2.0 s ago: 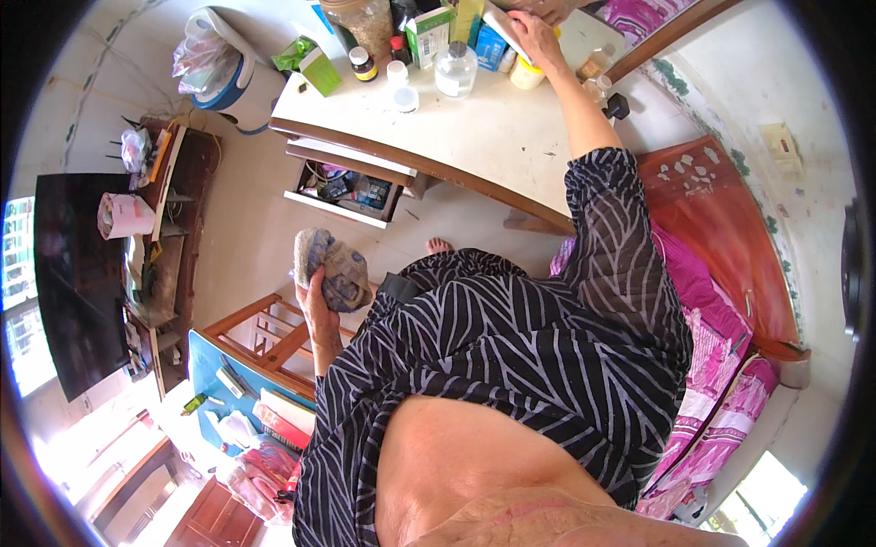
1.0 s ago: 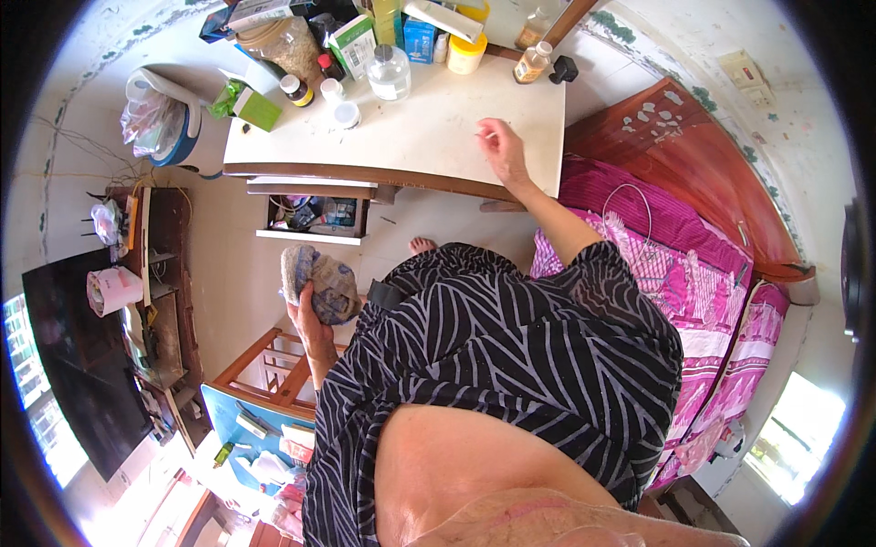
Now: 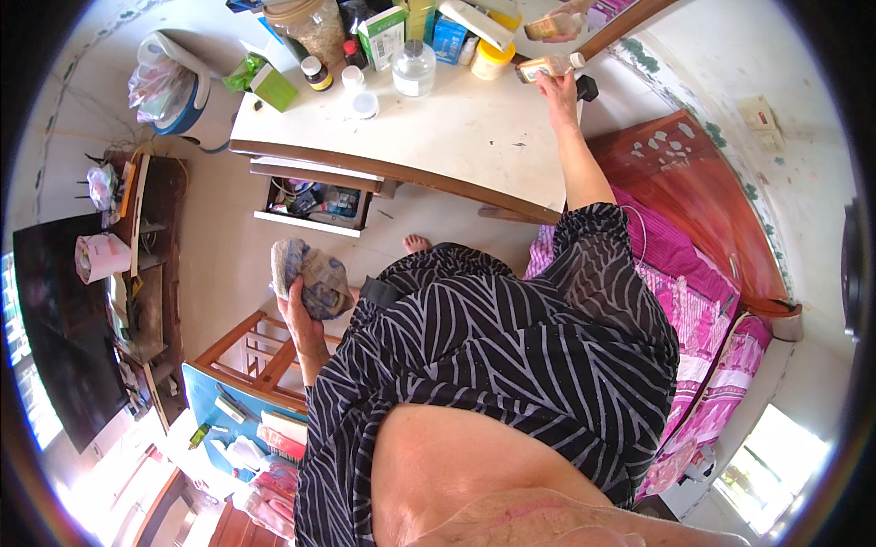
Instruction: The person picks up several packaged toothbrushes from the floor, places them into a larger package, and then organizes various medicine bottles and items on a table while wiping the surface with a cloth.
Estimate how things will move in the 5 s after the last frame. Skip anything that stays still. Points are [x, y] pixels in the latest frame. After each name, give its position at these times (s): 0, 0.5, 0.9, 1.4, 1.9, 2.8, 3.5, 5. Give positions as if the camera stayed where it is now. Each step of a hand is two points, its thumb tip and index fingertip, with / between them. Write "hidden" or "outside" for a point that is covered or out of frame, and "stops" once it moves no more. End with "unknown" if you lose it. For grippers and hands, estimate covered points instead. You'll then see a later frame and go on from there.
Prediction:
blue and grey cloth: [312, 278] [313, 274] [315, 282] [312, 285] [309, 285] [300, 332] [280, 411] [251, 470]
amber bottle with white cap: [549, 66] [561, 71] [543, 64] [504, 72] [382, 128] [287, 130] [251, 277] [251, 277]
white remote control: [230, 409] [230, 409] [230, 409] [230, 409] [230, 409] [230, 409] [230, 409] [244, 431]
left hand: [299, 278]/[290, 266] [299, 273]/[292, 260] [301, 281]/[294, 267] [302, 281]/[296, 267] [303, 282]/[295, 268] [309, 326]/[296, 313] [285, 389]/[278, 381] [266, 466]/[275, 460]
right hand: [537, 72]/[547, 63] [553, 79]/[561, 67] [538, 69]/[547, 57] [514, 71]/[519, 52] [414, 126]/[419, 100] [340, 87]/[343, 67] [353, 81]/[363, 67] [245, 405]/[245, 417]

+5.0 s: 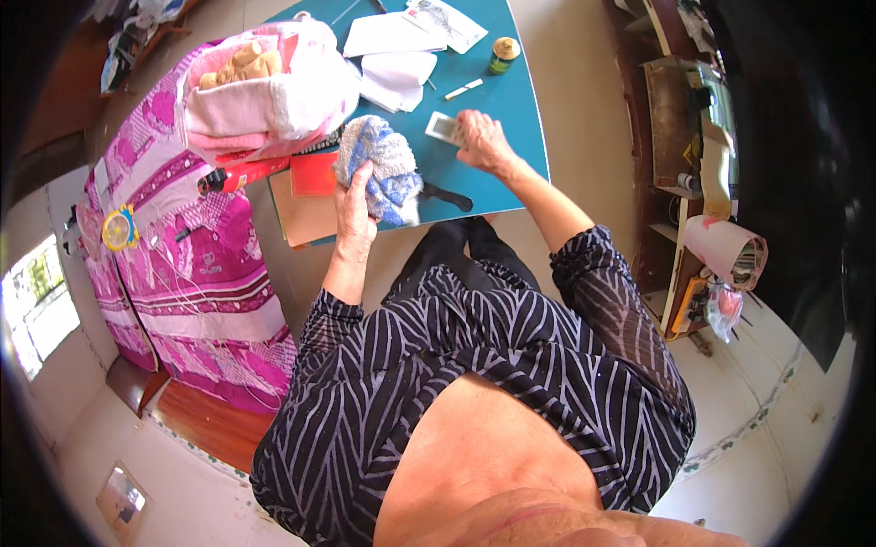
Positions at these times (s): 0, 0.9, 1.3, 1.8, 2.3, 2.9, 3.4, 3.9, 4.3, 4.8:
blue and grey cloth: [382, 167] [450, 115] [512, 137] [500, 161] [494, 163] [498, 183] stops
white remote control: [448, 130] [433, 172] stops
green bottle with gold cap: [502, 56] [502, 56] [490, 61] [453, 113] stops
flat white printed packet: [446, 22] [446, 22] [446, 22] [446, 22] [438, 34] [470, 18] [480, 103] [499, 316] [488, 396] [428, 404]
left hand: [367, 164]/[365, 151] [448, 119]/[418, 106] [507, 152]/[503, 135] [496, 173]/[473, 153] [495, 180]/[475, 165] [500, 96]/[479, 96] [489, 135]/[479, 134] [521, 295]/[508, 282] [501, 372]/[496, 366] [443, 384]/[445, 378]
right hand: [466, 147]/[461, 124] [507, 131]/[505, 120] [481, 90]/[478, 62] [468, 112]/[454, 89] [434, 43]/[441, 41] [468, 36]/[458, 45] [452, 94]/[435, 101] [474, 259]/[469, 263] [495, 251]/[494, 250] [497, 255]/[497, 248]

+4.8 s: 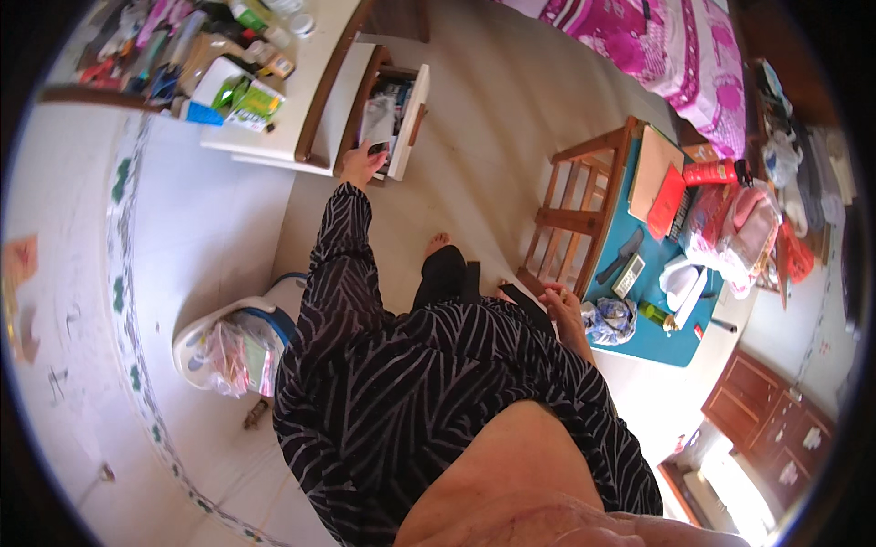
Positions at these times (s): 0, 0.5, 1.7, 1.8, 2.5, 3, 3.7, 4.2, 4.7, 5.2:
white tissue roll: [677, 280] [677, 280] [637, 200] [634, 191] [573, 120] [584, 69] [590, 81] [584, 82] [494, 64] [573, 59]
white paper booklet: [693, 297] [693, 297] [681, 236] [682, 231] [638, 263] [623, 302] [651, 299] [644, 182] [587, 78] [587, 103]
black remote control: [680, 215] [680, 215] [680, 215] [680, 215] [680, 215] [680, 215] [680, 215] [680, 215] [680, 215] [631, 135]
left hand: [371, 142]/[377, 146] [381, 133]/[365, 122] [646, 215]/[639, 200] [654, 215]/[646, 201] [570, 122]/[573, 109] [582, 68]/[580, 60] [585, 78]/[583, 75] [576, 81]/[575, 77] [480, 73]/[488, 71] [556, 62]/[566, 60]
right hand: [551, 290]/[546, 286] [541, 308]/[538, 306] [652, 258]/[661, 250] [654, 264]/[666, 252] [626, 312]/[635, 301] [615, 342]/[619, 334] [646, 349]/[649, 337] [650, 256]/[655, 236] [592, 114]/[594, 109] [606, 145]/[624, 158]

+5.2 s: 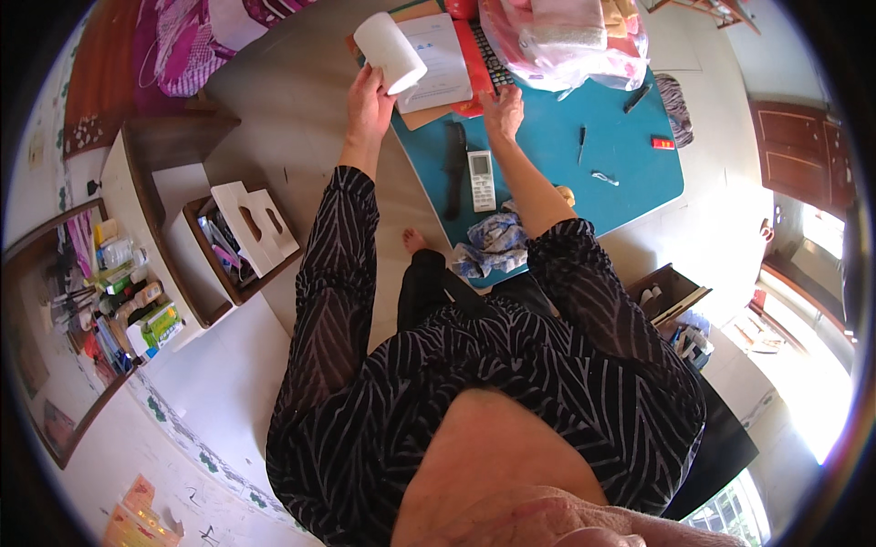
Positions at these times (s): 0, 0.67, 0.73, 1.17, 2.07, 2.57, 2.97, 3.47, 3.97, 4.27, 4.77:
blue and grey cloth: [493, 243] [493, 243] [493, 243] [493, 243] [493, 243] [493, 243] [493, 243] [493, 243] [493, 243] [514, 233] [520, 134]
white remote control: [482, 181] [482, 181] [482, 181] [487, 174] hidden hidden hidden [455, 34] [455, 34] [455, 34] hidden
green bottle with gold cap: [564, 197] [564, 197] [564, 197] [564, 197] [541, 161] [530, 141] [480, 144] [466, 142] stops
white tissue roll: [390, 52] [408, 61] stops
black remote control: [493, 62] [494, 78] [497, 84] [499, 74] stops
dark comb: [453, 168] [453, 168] [453, 168] [453, 168] [453, 168] [464, 157] [408, 168] [406, 51] [432, 47] stops
small dark screwdriver: [580, 144] [580, 144] [580, 144] [580, 144] [580, 144] [580, 144] [580, 144] [580, 144] [580, 144] [582, 137] [620, 174]
left hand: [377, 66]/[383, 54] [418, 97]/[404, 82] [442, 133]/[429, 114] [491, 189]/[468, 146] [431, 28]/[422, 18] [462, 189]/[452, 159] [406, 174]/[415, 164] [399, 64]/[406, 71] [405, 82]/[394, 76] [505, 258]/[525, 230] [529, 138]/[515, 113]
right hand: [480, 91]/[503, 88] [490, 81]/[495, 77] [503, 95]/[506, 88] [558, 227]/[582, 200] [511, 172]/[525, 148] [506, 152]/[524, 131] [464, 154]/[475, 129] [446, 154]/[463, 128] [535, 172]/[540, 161] [570, 140]/[582, 132] [610, 174]/[611, 171]

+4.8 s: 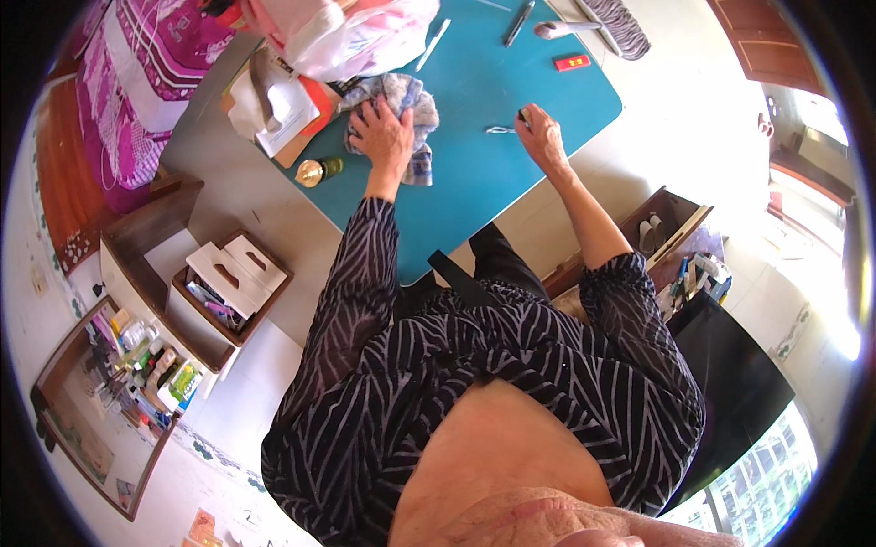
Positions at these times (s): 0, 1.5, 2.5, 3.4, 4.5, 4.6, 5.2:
blue and grey cloth: [394, 120] [414, 143] [482, 91] [460, 93] [481, 79] [481, 83] [488, 52]
small dark screwdriver: [521, 119] [490, 33] hidden hidden hidden hidden hidden
black pen: [519, 22] [519, 22] hidden [560, 68] [567, 81] [570, 83] [573, 102]
small red box: [571, 62] [571, 62] [571, 62] [558, 78] [569, 92] [571, 93] [566, 110]
thin white stick: [493, 4] [477, 20] hidden [560, 60] [560, 74] [563, 75] [565, 87]
left hand: [411, 117]/[387, 99] [437, 151]/[419, 131] outside [487, 105]/[482, 76] [484, 98]/[500, 74] [485, 94]/[499, 71] [508, 50]/[514, 27]
right hand: [520, 120]/[522, 116] [487, 43]/[491, 35] [516, 84]/[510, 77] [575, 86]/[574, 76] [581, 90]/[578, 85] [583, 93]/[582, 88] [567, 125]/[575, 114]

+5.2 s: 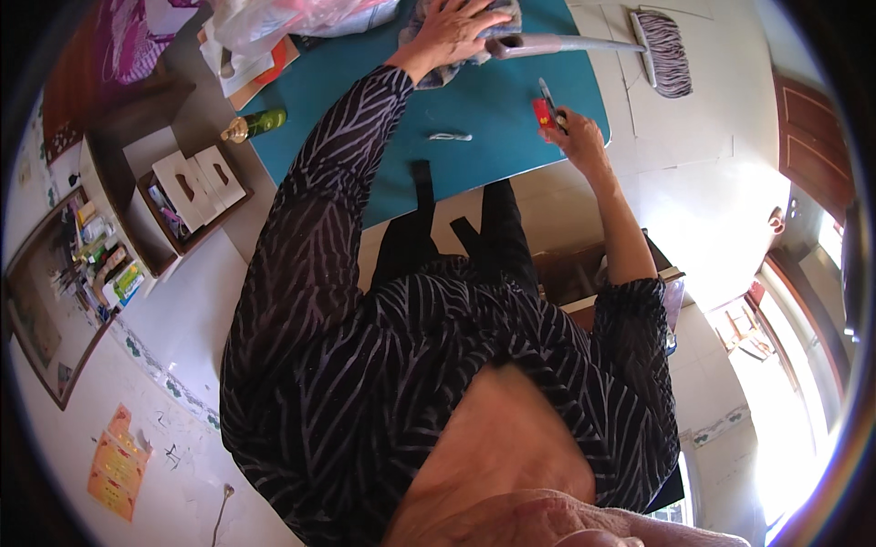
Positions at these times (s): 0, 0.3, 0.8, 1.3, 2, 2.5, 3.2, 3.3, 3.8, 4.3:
blue and grey cloth: [461, 30] [412, 70] [332, 191] [397, 144] [408, 113] [370, 86] [379, 82] [379, 81] [380, 83] [430, 87]
small dark screwdriver: hidden hidden hidden hidden hidden hidden outside [425, 9] stops
black pen: [553, 109] [518, 74] hidden hidden [432, 5] outside outside outside stops
small red box: [543, 115] [510, 81] [432, 28] [423, 19] outside outside outside stops
thin white stick: [545, 90] [504, 58] hidden hidden hidden hidden hidden hidden outside outside
left hand: [492, 32]/[507, 8] [409, 53]/[430, 31] [342, 190]/[317, 171] [421, 148]/[400, 114] [419, 111]/[418, 76] [386, 72]/[353, 50] [395, 75]/[367, 47] [395, 75]/[368, 46] [394, 74]/[367, 48] [442, 85]/[431, 51]
right hand: [539, 131]/[555, 122] [511, 95]/[529, 89] [432, 23]/[445, 18] [431, 31]/[437, 6] outside outside outside outside [451, 103]/[455, 92] [474, 148]/[474, 143]

